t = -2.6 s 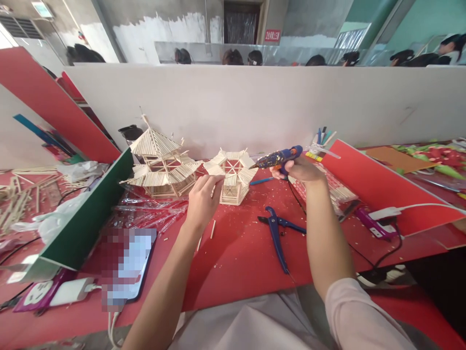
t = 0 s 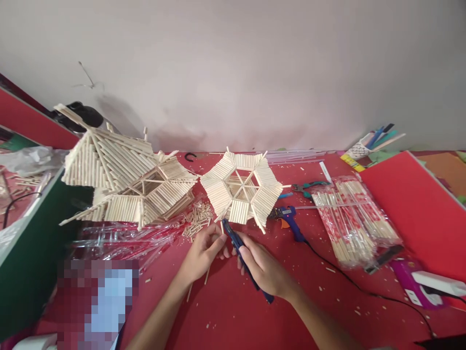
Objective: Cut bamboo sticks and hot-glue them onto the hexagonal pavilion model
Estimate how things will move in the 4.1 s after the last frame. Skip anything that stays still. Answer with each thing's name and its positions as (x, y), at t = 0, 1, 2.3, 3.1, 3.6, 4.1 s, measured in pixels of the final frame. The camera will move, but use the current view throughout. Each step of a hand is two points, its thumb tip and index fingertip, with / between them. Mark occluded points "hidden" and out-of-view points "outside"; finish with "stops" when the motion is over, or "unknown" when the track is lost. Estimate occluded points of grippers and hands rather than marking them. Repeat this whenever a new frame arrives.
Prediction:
short bamboo stick: (222, 229) (231, 240) stops
left hand: (229, 232)/(225, 243) (240, 246)/(236, 250) stops
right hand: (240, 244)/(228, 229) (244, 252)/(231, 235) (243, 249)/(235, 233) (247, 248)/(241, 257) (246, 249)/(242, 264) (247, 247)/(236, 246)

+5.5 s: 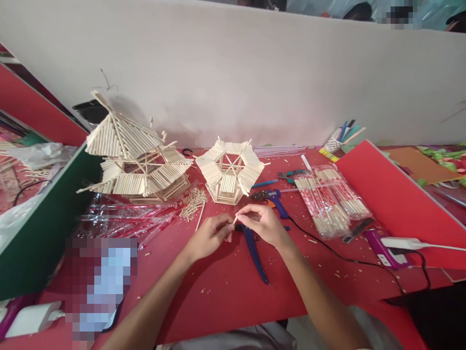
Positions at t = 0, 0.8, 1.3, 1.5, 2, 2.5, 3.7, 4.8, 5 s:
blue hot glue gun: (272, 195) (272, 195) (272, 195) (272, 195) (272, 195) (272, 195) (272, 195) (309, 181) (309, 182)
short bamboo stick: (234, 221) (241, 220) (229, 212) (226, 210) (227, 210) (236, 212) (233, 210) (237, 221) (234, 227)
left hand: (236, 225)/(231, 236) (239, 223)/(238, 233) (231, 217)/(229, 229) (228, 213)/(227, 225) (228, 213)/(228, 226) (234, 218)/(231, 231) (222, 225)/(229, 222) (229, 230)/(231, 230) (225, 233)/(231, 234)
right hand: (237, 216)/(236, 218) (243, 216)/(243, 220) (245, 214)/(245, 217) (240, 219)/(242, 221) (238, 221)/(236, 223) (235, 217)/(233, 218) (233, 223)/(230, 226) (307, 193)/(303, 192) (299, 192)/(293, 192)

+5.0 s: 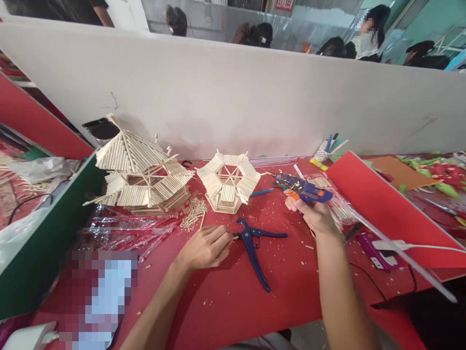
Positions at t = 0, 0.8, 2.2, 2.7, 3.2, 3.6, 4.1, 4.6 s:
blue hot glue gun: (302, 190) (260, 196) (263, 182) (264, 181) (263, 180) (265, 179) (265, 180) (270, 180)
short bamboo stick: (235, 234) (235, 227) (228, 216) (227, 215) (227, 210) (233, 203) (237, 201) (238, 199)
left hand: (228, 240)/(233, 241) (217, 233)/(226, 233) (217, 226)/(224, 225) (216, 225)/(221, 226) (219, 221)/(221, 225) (229, 213)/(231, 214) (232, 205)/(234, 207) (234, 203)/(232, 208)
right hand: (294, 199)/(289, 199) (251, 207)/(260, 208) (258, 187)/(257, 190) (260, 186)/(261, 189) (257, 186)/(270, 187) (258, 185)/(270, 186) (260, 185)/(268, 187) (265, 186)/(270, 187)

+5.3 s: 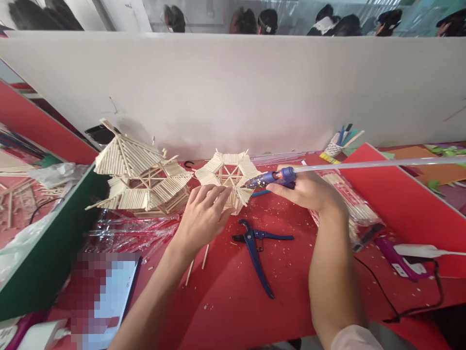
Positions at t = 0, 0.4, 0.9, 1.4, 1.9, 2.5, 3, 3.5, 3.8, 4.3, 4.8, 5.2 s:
blue hot glue gun: (273, 179) (274, 179) (274, 179) (274, 179) (276, 179) (276, 180) (277, 180) (282, 181) (288, 184) (281, 206) (272, 204) (272, 205)
left hand: (232, 206)/(233, 191) (233, 204)/(235, 192) (229, 203)/(237, 198) (228, 203)/(237, 200) (231, 203)/(235, 196) (229, 202)/(235, 199) (229, 202)/(233, 198) (227, 203)/(233, 198) (226, 204)/(233, 199) (224, 204)/(233, 200) stops
right hand: (266, 187)/(272, 187) (267, 186)/(272, 187) (267, 187)/(273, 188) (267, 187)/(274, 188) (270, 186)/(278, 190) (271, 186)/(280, 189) (270, 187)/(277, 191) (277, 189)/(281, 194) (286, 193)/(295, 198) (279, 219)/(280, 218) (273, 216)/(275, 216) (275, 217)/(279, 215)

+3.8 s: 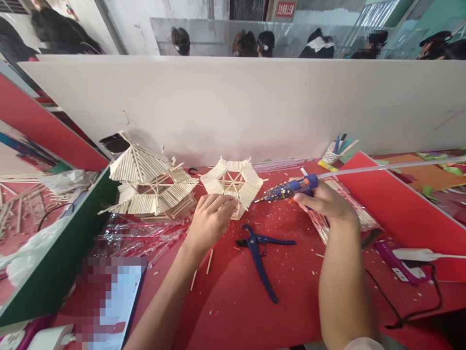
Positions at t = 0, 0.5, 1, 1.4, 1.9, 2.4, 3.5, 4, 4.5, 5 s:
blue hot glue gun: (290, 189) (284, 210) (274, 209) (274, 210) hidden hidden hidden (277, 208) stops
left hand: (231, 208)/(238, 204) (230, 208)/(238, 204) (228, 208)/(238, 205) (227, 208)/(235, 201) (215, 208)/(219, 196) (217, 208)/(222, 199) stops
right hand: (288, 197)/(296, 202) (281, 223)/(283, 222) (275, 221)/(277, 221) (278, 222)/(281, 220) (239, 213)/(237, 199) (239, 208)/(236, 202) (240, 207)/(235, 202) (236, 209)/(232, 204) (238, 208)/(231, 209) (238, 208)/(231, 211)

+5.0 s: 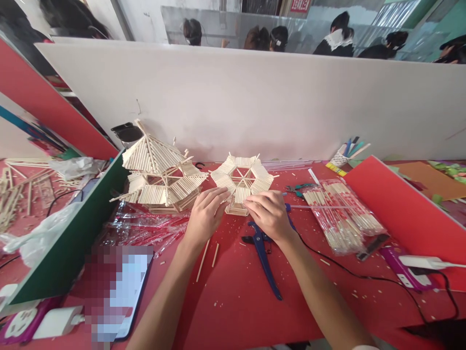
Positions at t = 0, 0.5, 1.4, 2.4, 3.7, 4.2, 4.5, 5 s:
blue-handled cutter: (260, 244) (260, 244) (260, 244) (260, 244) (260, 244) (260, 244) (263, 241) (247, 227)
long bamboo stick: (203, 259) (203, 259) (203, 259) (203, 259) (199, 250) (210, 245) (212, 245) (228, 246)
left hand: (227, 202)/(233, 193) (227, 202)/(233, 194) (227, 203)/(233, 193) (219, 205)/(230, 191) (211, 226)/(211, 232) (229, 222)/(227, 227) (230, 220)/(225, 228) (237, 219)/(233, 227)
right hand: (248, 204)/(241, 206) (247, 204)/(243, 206) (249, 204)/(246, 200) (251, 206)/(251, 194) (277, 206)/(267, 205) (254, 255)/(266, 233) (263, 246)/(267, 237) (250, 229)/(243, 232)

